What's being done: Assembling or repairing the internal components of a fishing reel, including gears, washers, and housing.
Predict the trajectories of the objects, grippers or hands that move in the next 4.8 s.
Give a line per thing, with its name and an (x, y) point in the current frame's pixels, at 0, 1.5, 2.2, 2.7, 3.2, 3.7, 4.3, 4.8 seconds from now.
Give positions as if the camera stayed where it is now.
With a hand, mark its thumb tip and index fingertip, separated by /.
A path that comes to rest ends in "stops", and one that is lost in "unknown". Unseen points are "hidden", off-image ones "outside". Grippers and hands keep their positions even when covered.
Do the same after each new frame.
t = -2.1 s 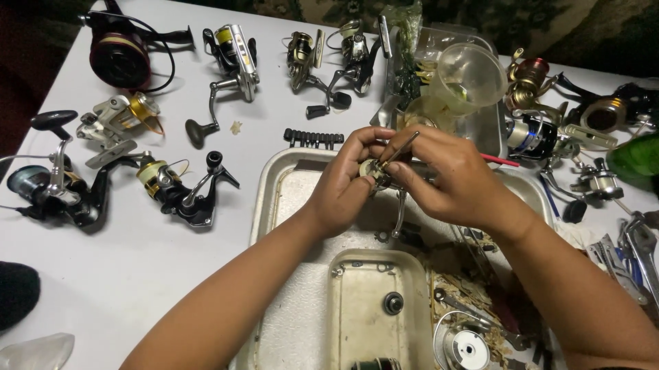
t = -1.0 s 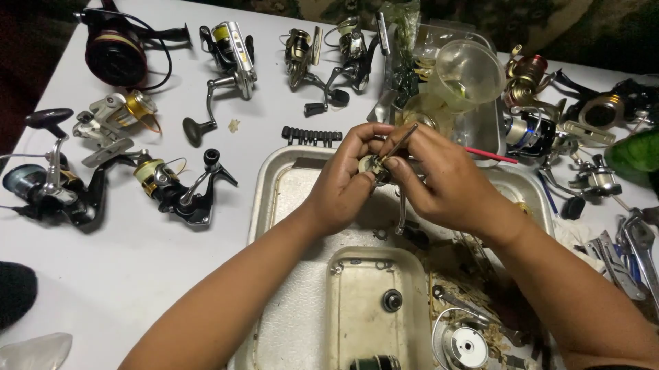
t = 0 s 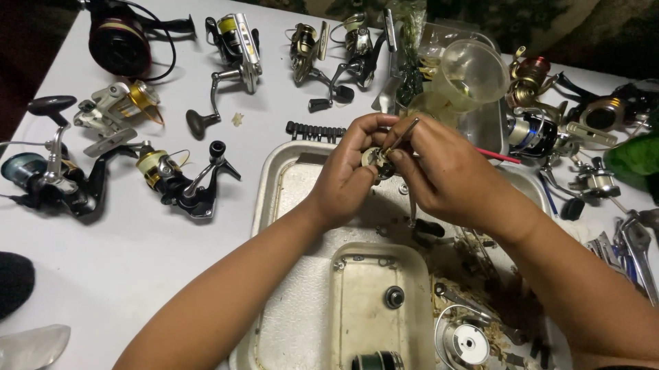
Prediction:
partly disassembled silver reel body with crank: (377, 163) (378, 163) (381, 161) (377, 158) (389, 183) (393, 192) stops
brass pinion gear with pale collar: (383, 156) (390, 149) (409, 132) (456, 92) (444, 132) (415, 151) (417, 154) (414, 159)
left hand: (373, 168)/(395, 123) (373, 168)/(392, 122) (374, 167)/(393, 121) (365, 165)/(390, 121) (398, 159)/(410, 148) (410, 166)/(414, 161) (406, 168)/(409, 165) (406, 169)/(411, 168)
right hand: (393, 154)/(387, 143) (403, 146)/(396, 139) (426, 130)/(418, 120) (483, 82)/(472, 75) (462, 124)/(439, 114) (434, 145)/(416, 135) (433, 169)/(422, 142) (425, 170)/(417, 150)

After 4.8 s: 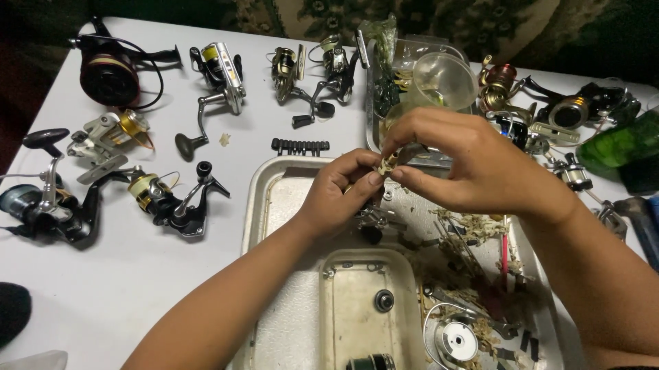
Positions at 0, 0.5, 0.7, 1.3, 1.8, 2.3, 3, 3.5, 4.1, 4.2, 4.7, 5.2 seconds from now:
partly disassembled silver reel body with crank: (369, 201) (368, 202) (368, 203) (368, 203) (368, 203) (367, 201) (364, 203) (362, 200) (360, 199) (361, 199) (356, 199) (352, 198)
brass pinion gear with pale collar: (385, 165) (385, 165) (385, 166) (386, 166) (386, 167) (383, 165) (382, 170) (378, 168) (375, 168) (375, 168) (372, 165) (369, 162)
left hand: (380, 176)/(386, 174) (380, 175)/(384, 174) (379, 175)/(383, 173) (379, 175)/(383, 176) (379, 176)/(382, 175) (377, 176)/(384, 177) (375, 176)/(381, 180) (372, 174)/(382, 180) (368, 172)/(381, 183) (368, 172)/(381, 183) (365, 170)/(376, 187) (360, 169)/(376, 183)
right hand: (392, 175)/(385, 158) (393, 172)/(384, 157) (393, 174)/(385, 154) (393, 174)/(384, 156) (393, 178)/(386, 158) (403, 170)/(394, 151) (395, 175)/(391, 167) (386, 175)/(380, 162) (386, 173)/(381, 163) (384, 171)/(382, 162) (382, 170)/(383, 161) (372, 170)/(373, 156)

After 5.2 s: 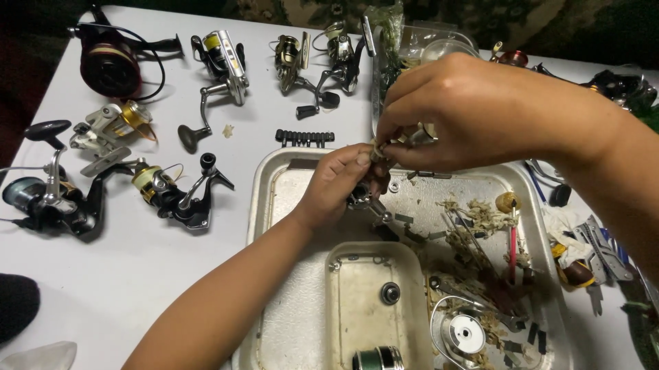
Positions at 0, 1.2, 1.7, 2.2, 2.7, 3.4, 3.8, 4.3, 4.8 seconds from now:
partly disassembled silver reel body with crank: (359, 190) (358, 186) (358, 185) (356, 181) (362, 161) (359, 146) (361, 150) (364, 155) (365, 158)
brass pinion gear with pale collar: (377, 153) (375, 145) (375, 145) (381, 138) (464, 125) (474, 189) (467, 194) (461, 198) (457, 198)
left hand: (367, 160)/(383, 174) (366, 156)/(380, 161) (367, 156)/(380, 159) (358, 151)/(381, 150) (355, 160)/(367, 130) (345, 176)/(354, 116) (358, 170)/(362, 121) (369, 167)/(370, 132) (368, 166)/(372, 135)
right hand: (381, 160)/(382, 146) (381, 148)/(379, 137) (377, 150)/(384, 141) (383, 138)/(387, 131) (470, 129)/(474, 115) (492, 200)/(483, 186) (483, 205)/(476, 189) (474, 208)/(466, 193) (473, 202)/(461, 194)

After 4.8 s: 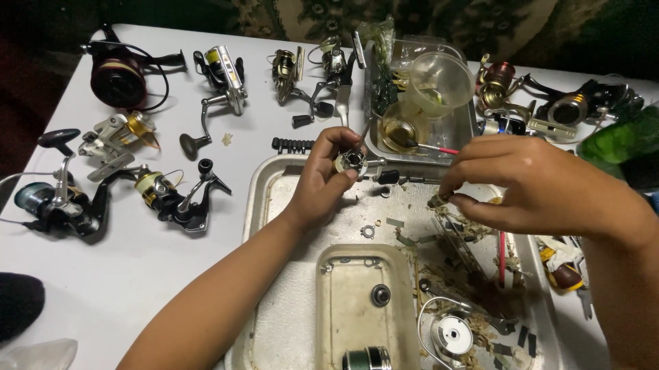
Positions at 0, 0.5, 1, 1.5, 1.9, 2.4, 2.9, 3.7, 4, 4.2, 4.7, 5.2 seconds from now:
partly disassembled silver reel body with crank: (351, 163) (352, 166) (351, 174) (357, 192) (350, 187) (347, 184) (348, 183) (351, 176) (351, 176) (352, 176) (356, 159) (357, 158)
brass pinion gear with pale collar: (437, 200) (433, 190) (433, 174) (410, 135) (363, 144) (355, 140) (361, 125) (399, 122) (395, 123) (394, 123) (403, 116) (410, 115)
left hand: (354, 171)/(358, 142) (356, 170)/(358, 145) (362, 174)/(367, 151) (366, 169)/(379, 160) (357, 161)/(368, 153) (354, 158)/(361, 158) (349, 154)/(367, 148) (347, 153)/(364, 144) (348, 153)/(365, 144) (348, 153)/(365, 144) (349, 182)/(356, 127) (354, 183)/(354, 125)
right hand: (452, 203)/(441, 196) (452, 191)/(439, 187) (454, 175)/(443, 170) (428, 132)/(419, 128) (370, 140)/(361, 136) (364, 138)/(358, 128) (369, 117)/(374, 109) (408, 118)/(406, 107) (407, 117)/(403, 108) (404, 118)/(403, 110) (417, 107)/(413, 96) (422, 105)/(421, 96)

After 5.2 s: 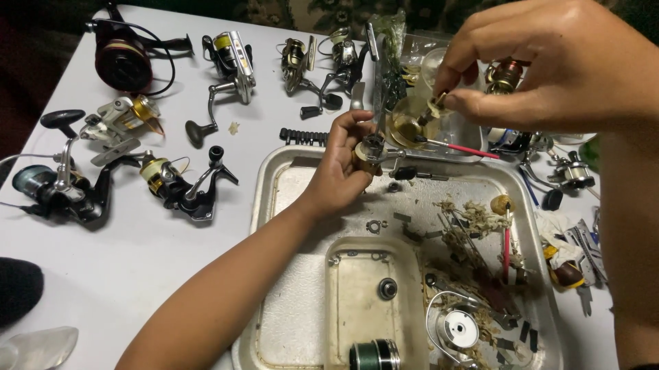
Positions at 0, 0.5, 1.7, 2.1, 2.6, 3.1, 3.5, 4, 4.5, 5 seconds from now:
partly disassembled silver reel body with crank: (369, 151) (368, 154) (377, 176) (377, 181) (375, 181) (370, 179) (369, 180) (368, 179) (364, 178) (357, 170)
brass pinion gear with pale collar: (433, 108) (439, 110) (447, 130) (422, 137) (419, 136) (395, 145) (384, 147) (382, 145) (378, 143) (368, 139)
left hand: (364, 176)/(368, 117) (365, 182)/(369, 119) (390, 187)/(398, 152) (396, 190)/(404, 147) (395, 189)/(403, 148) (378, 164)/(389, 150) (376, 160)/(381, 159) (375, 159)/(380, 162) (372, 156)/(383, 153) (363, 153)/(374, 150)
right hand: (447, 98)/(445, 88) (453, 101)/(449, 92) (457, 123)/(454, 115) (433, 134)/(429, 127) (430, 130)/(427, 125) (407, 147)/(400, 135) (395, 149)/(387, 136) (392, 157)/(379, 136) (420, 126)/(410, 109) (517, 235)/(510, 215)

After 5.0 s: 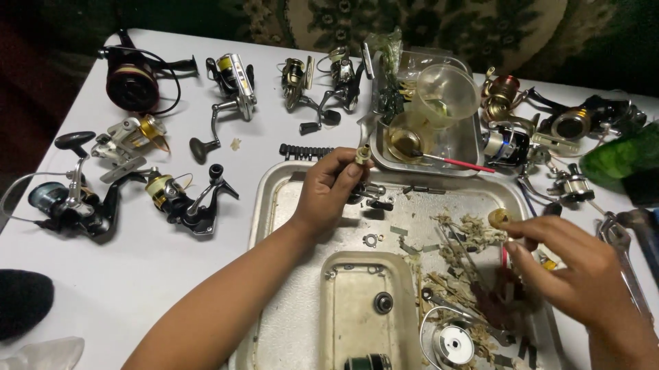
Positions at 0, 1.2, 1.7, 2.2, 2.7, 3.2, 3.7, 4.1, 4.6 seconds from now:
brass pinion gear with pale collar: (362, 155) (351, 152) (355, 149) (356, 149) (358, 150) (362, 150) (363, 151) (359, 150) (356, 142)
left hand: (357, 169)/(368, 165) (350, 165)/(358, 159) (352, 162)/(363, 158) (353, 164)/(365, 161) (355, 162)/(369, 157) (355, 165)/(367, 168) (358, 165)/(368, 167) (353, 163)/(368, 169) (349, 157)/(365, 162)
right hand: (510, 249)/(503, 229) (503, 264)/(502, 255) (487, 242)/(487, 226) (370, 149)/(355, 136) (356, 154)/(347, 145) (382, 120)/(360, 118) (403, 162)/(366, 117) (415, 181)/(355, 83) (412, 160)/(363, 79)

